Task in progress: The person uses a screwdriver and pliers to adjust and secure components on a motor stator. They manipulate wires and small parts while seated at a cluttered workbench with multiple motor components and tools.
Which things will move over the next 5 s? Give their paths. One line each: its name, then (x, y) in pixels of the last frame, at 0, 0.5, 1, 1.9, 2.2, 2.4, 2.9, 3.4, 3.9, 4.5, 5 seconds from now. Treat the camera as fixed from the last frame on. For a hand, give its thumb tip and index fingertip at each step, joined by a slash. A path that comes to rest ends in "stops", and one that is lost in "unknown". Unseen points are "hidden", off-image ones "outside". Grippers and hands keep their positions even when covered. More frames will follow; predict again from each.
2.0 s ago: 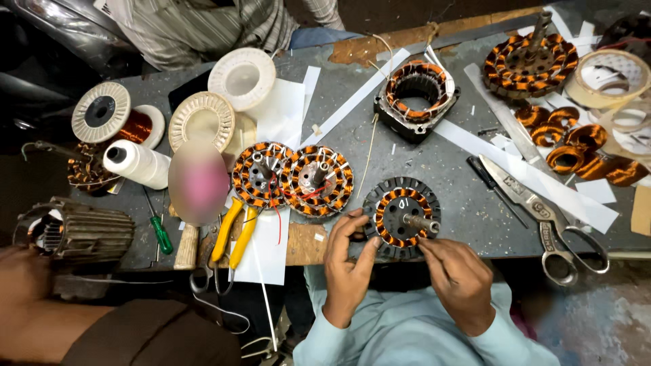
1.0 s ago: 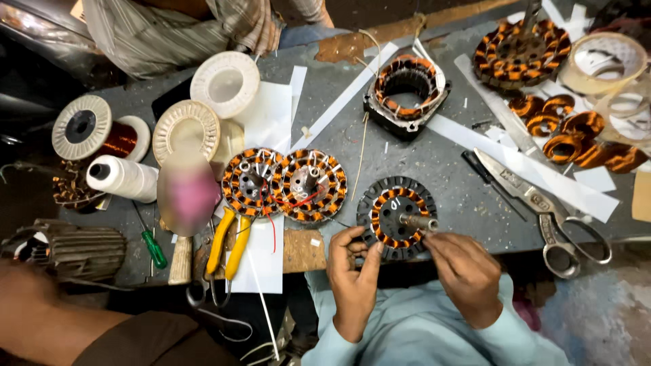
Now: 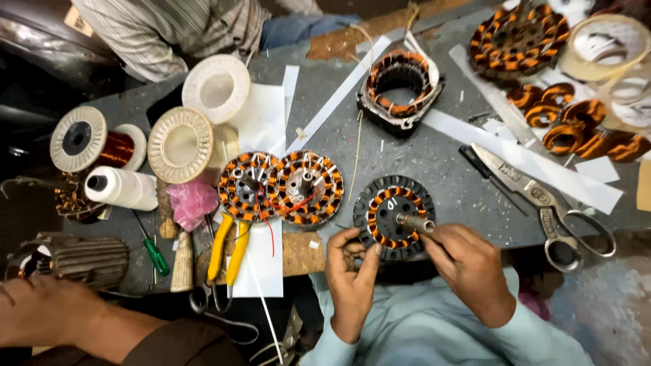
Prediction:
black stator with inner copper coils: (394, 217) (393, 216) (393, 218) (400, 212) (409, 191) (442, 227) (431, 218) (435, 235) (447, 221) (416, 224) (415, 222)
large metal scissors: (541, 197) (541, 197) (541, 197) (541, 197) (541, 197) (541, 197) (541, 197) (550, 197) (569, 185) (536, 185) (536, 185)
left hand: (378, 249)/(358, 231) (376, 250)/(356, 231) (376, 252)/(356, 234) (379, 244)/(356, 222) (433, 210)/(432, 185) (404, 192)/(402, 183) (386, 219)/(380, 199) (385, 251)/(375, 227) (443, 211)/(415, 180) (411, 215)/(388, 197) (422, 218)/(402, 180)
right hand: (428, 242)/(432, 232) (428, 242)/(432, 232) (427, 245)/(429, 234) (451, 240)/(450, 226) (458, 248)/(470, 217) (448, 282)/(499, 193) (418, 258)/(455, 169) (568, 238)/(575, 221) (545, 238)/(550, 212) (420, 248)/(439, 195) (419, 239)/(431, 198)

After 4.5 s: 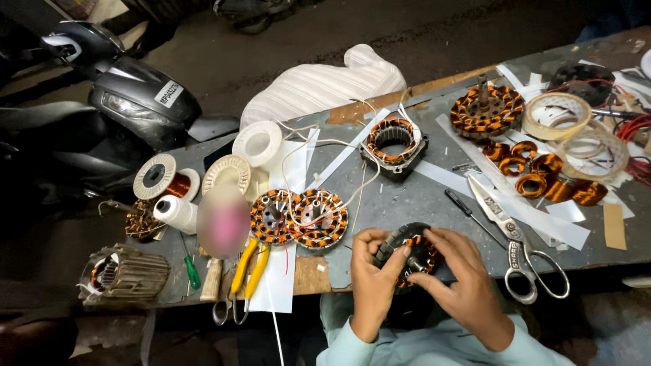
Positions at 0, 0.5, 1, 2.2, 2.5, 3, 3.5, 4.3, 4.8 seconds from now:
black stator with inner copper coils: (409, 256) (411, 255) (386, 254) (398, 244) stops
translucent plastic container: hidden hidden hidden (513, 316) (544, 316) (547, 327) (543, 322) hidden hidden
bunch of small white paper pieces: hidden hidden hidden (511, 319) hidden hidden hidden (499, 349) (429, 262)
left hand: (407, 249)/(388, 233) (415, 252)/(400, 219) (369, 275)/(358, 248) unknown
right hand: (414, 279)/(429, 232) (417, 273)/(425, 236) (405, 312)/(414, 272) (513, 345)/(505, 334) outside outside outside (504, 355)/(504, 349) (523, 335)/(521, 318)

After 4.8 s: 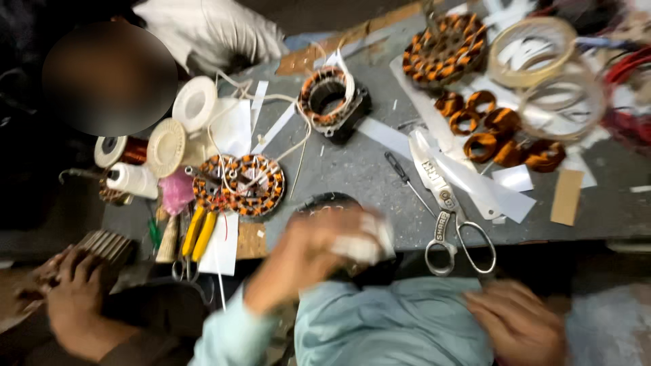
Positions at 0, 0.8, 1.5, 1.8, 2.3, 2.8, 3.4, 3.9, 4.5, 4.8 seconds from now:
large metal scissors: (447, 201) (447, 201) (489, 207) (509, 218) (424, 246) (415, 253) (479, 238) (459, 177) stops
bunch of small white paper pieces: (364, 242) (389, 159) stops
small white insulation paper piece: hidden hidden hidden hidden (339, 212) (337, 215) (358, 277) (361, 276) (330, 251) (324, 223)
left hand: (356, 253)/(371, 246) (318, 97)/(374, 87) (354, 163)/(349, 157) (346, 157)/(344, 149) (332, 216)/(338, 201) (329, 220)/(338, 207) (347, 272)/(350, 266) (340, 279)/(346, 271) (309, 258)/(308, 241) (311, 234)/(320, 213)
right hand: (470, 309)/(470, 294) (423, 231)/(414, 205) (493, 259)/(506, 238) (507, 269)/(529, 244) (418, 289)/(427, 286) (406, 294)/(421, 298) (457, 276)/(479, 270) (382, 282)/(377, 273) (351, 254)/(351, 244) (332, 226)/(335, 218)

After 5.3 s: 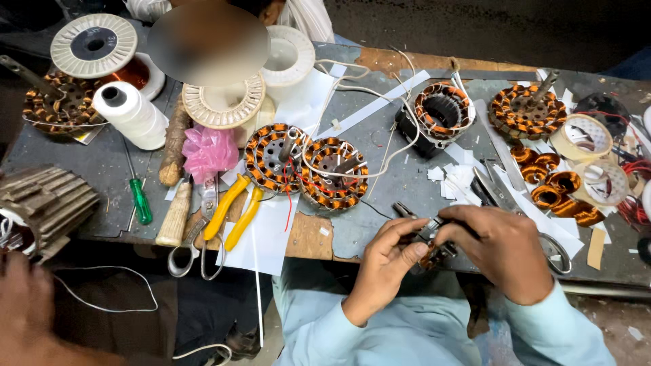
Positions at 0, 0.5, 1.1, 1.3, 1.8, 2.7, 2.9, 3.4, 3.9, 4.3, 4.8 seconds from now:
black stator with inner copper coils: (431, 242) (437, 234) (425, 225) (425, 225) (425, 225) (425, 225) (425, 225) (425, 225) (425, 225) (425, 225) (431, 215)
large metal scissors: (498, 201) (498, 201) (498, 201) (526, 228) (507, 281) (478, 294) (507, 279) (558, 241) stops
small white insulation paper piece: hidden hidden hidden (490, 216) (495, 226) (506, 244) (494, 247) (452, 287) (406, 298) (408, 236) (410, 216)
left hand: (423, 248)/(426, 223) (421, 245)/(418, 221) (439, 270)/(448, 251) (488, 250)/(497, 223) (493, 236)/(503, 221) (503, 239)/(502, 231) (490, 253)/(491, 245) (442, 284)/(442, 276) (400, 298)/(401, 288) (392, 252)/(380, 226) (405, 232)/(406, 211)
right hand: (441, 229)/(446, 213) (432, 260)/(467, 210) (504, 264)/(516, 245) (549, 287)/(553, 268) (510, 306)/(516, 288) (472, 322)/(479, 322) (499, 311)/(511, 314) (462, 300)/(455, 288) (416, 295)/(412, 290) (420, 247)/(415, 238) (415, 228)/(422, 217)

